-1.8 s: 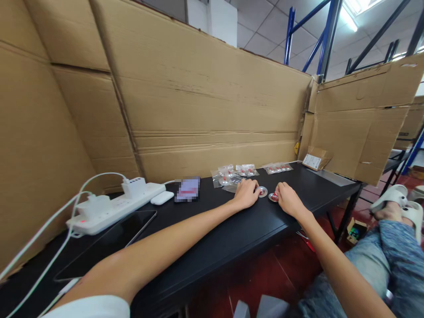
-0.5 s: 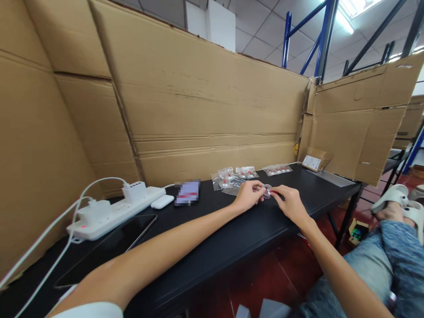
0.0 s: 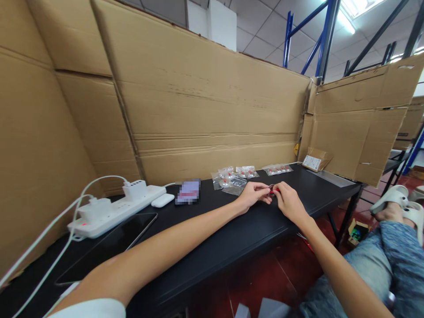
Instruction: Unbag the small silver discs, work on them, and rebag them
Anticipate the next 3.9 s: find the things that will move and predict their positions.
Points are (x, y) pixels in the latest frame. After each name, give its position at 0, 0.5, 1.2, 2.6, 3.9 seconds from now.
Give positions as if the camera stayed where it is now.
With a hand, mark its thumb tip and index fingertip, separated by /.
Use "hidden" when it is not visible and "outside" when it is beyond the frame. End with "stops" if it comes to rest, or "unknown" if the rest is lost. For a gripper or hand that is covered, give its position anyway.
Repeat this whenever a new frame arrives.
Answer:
small silver disc: (270, 191) (270, 191) (268, 199) (267, 189) (273, 192)
left hand: (274, 190)/(273, 192) (273, 193)/(272, 192) (273, 193)/(265, 192) (267, 185)/(270, 188) (272, 191)/(273, 184)
right hand: (276, 190)/(273, 194) (274, 192)/(271, 195) (270, 201)/(270, 197) (272, 194)/(270, 185) (275, 192)/(276, 193)

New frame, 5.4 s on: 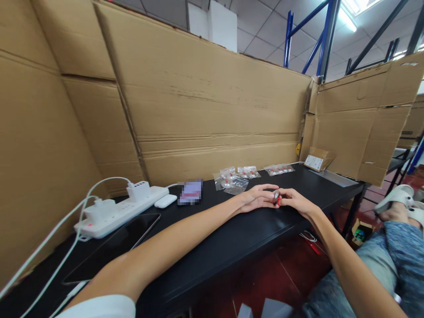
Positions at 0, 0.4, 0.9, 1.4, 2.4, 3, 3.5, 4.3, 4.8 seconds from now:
left hand: (274, 197)/(280, 188) (275, 198)/(282, 191) (276, 197)/(281, 196) (275, 197)/(282, 194) (274, 191)/(279, 195) (273, 187)/(278, 194) (273, 187)/(278, 194) (273, 184)/(279, 192) (274, 190)/(281, 190)
right hand: (277, 203)/(273, 202) (277, 204)/(274, 202) (277, 207)/(274, 205) (276, 206)/(274, 208) (278, 200)/(278, 197) (277, 195)/(276, 195) (278, 194)/(277, 197) (279, 191)/(278, 194) (278, 195)/(277, 199)

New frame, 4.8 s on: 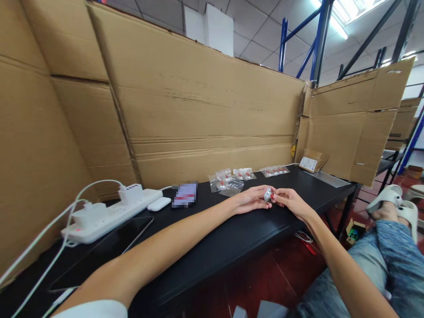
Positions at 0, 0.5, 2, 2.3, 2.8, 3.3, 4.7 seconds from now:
small silver disc: (268, 195) (268, 197) (273, 192) (272, 194) (282, 187) (283, 187) (275, 194)
silver disc with red pin: (269, 195) (270, 198) (274, 193) (273, 194) (283, 187) (283, 188) (276, 195)
clear plastic bag: (230, 191) (230, 191) (234, 189) (249, 184) (269, 192) (271, 192) (271, 200)
left hand: (268, 192)/(276, 192) (269, 190)/(277, 193) (239, 189)/(231, 187) (248, 190)/(245, 184) (268, 196)/(267, 194) (271, 196)/(269, 194) (277, 201)/(278, 199)
right hand: (272, 197)/(272, 201) (272, 202)/(268, 199) (277, 195)/(279, 199) (276, 196)/(279, 199) (285, 190)/(286, 193) (285, 190)/(287, 193) (279, 197)/(280, 197)

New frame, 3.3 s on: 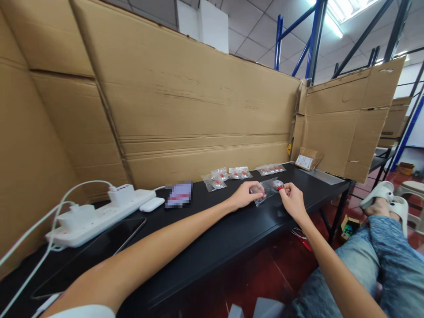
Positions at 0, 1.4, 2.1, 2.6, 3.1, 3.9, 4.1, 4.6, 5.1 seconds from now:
small silver disc: (278, 185) (270, 192) (269, 195) (267, 195) (261, 188) (266, 189) (266, 191) stops
silver disc with red pin: (279, 186) (272, 193) (271, 195) (268, 195) (262, 188) (267, 190) (266, 191) stops
clear plastic bag: (266, 191) (266, 198) (268, 201) (267, 196) (261, 186) (264, 188) stops
left hand: (266, 195)/(264, 193) (272, 200)/(273, 197) (277, 202)/(278, 196) (274, 194)/(274, 188) (263, 184)/(259, 183) (265, 188)/(265, 183) (266, 191)/(267, 188) (263, 189)/(261, 187) (260, 186)/(260, 185)
right hand: (281, 188)/(282, 191) (274, 195)/(275, 196) (275, 198)/(276, 202) (274, 182)/(272, 188) (265, 185)/(267, 186) (271, 185)/(273, 185) (271, 185)/(274, 186) (270, 192)/(270, 189) (269, 193)/(267, 190)

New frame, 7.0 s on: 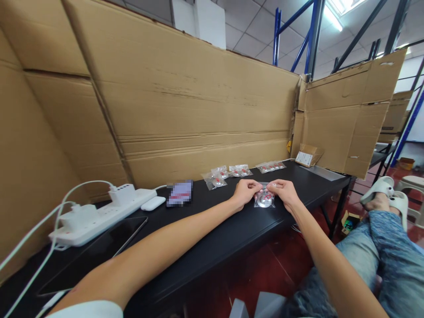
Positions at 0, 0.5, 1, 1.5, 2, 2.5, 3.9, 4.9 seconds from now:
clear plastic bag: (264, 196) (263, 190) (258, 161) (262, 167) stops
clear plastic bag: (243, 172) (243, 172) (243, 172) (243, 172) (243, 172) (244, 172) (254, 186) (258, 189)
left hand: (265, 186)/(263, 188) (260, 182)/(259, 184) (256, 162)/(257, 162) (260, 166)/(262, 163) (269, 173)/(267, 169) (250, 170)/(244, 169) (260, 191)/(259, 184) (259, 189)/(254, 184)
right hand: (266, 187)/(268, 186) (275, 181)/(278, 181) (278, 182)/(279, 182) (276, 182)/(277, 183) (275, 182)/(276, 183) (275, 183)/(276, 184) (268, 183)/(270, 179) (267, 185)/(266, 184)

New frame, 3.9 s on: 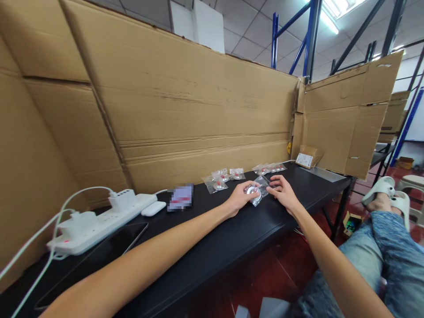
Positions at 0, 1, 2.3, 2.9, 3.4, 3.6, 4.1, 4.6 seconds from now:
clear plastic bag: (257, 190) (262, 193) (235, 196) stops
small silver disc: (253, 192) (260, 190) (270, 198) (277, 190) hidden hidden hidden (276, 191)
small silver disc: (254, 193) (261, 190) (269, 191) (262, 186) (265, 189) (268, 190) (251, 181) (262, 192)
small red pin: hidden (262, 191) hidden hidden hidden (269, 189) (266, 193) (267, 198)
left hand: (261, 194)/(260, 187) (261, 191)/(255, 187) (274, 207)/(276, 187) (266, 185)/(267, 184) (266, 184)/(269, 189) (269, 186)/(270, 189) (261, 180)/(256, 180) (267, 196)/(262, 190)
right hand: (269, 185)/(271, 181) (268, 188)/(267, 187) (268, 189)/(272, 189) (280, 189)/(278, 185) (266, 190)/(264, 191) (268, 190)/(269, 193) (271, 194)/(274, 199) (278, 190)/(277, 190)

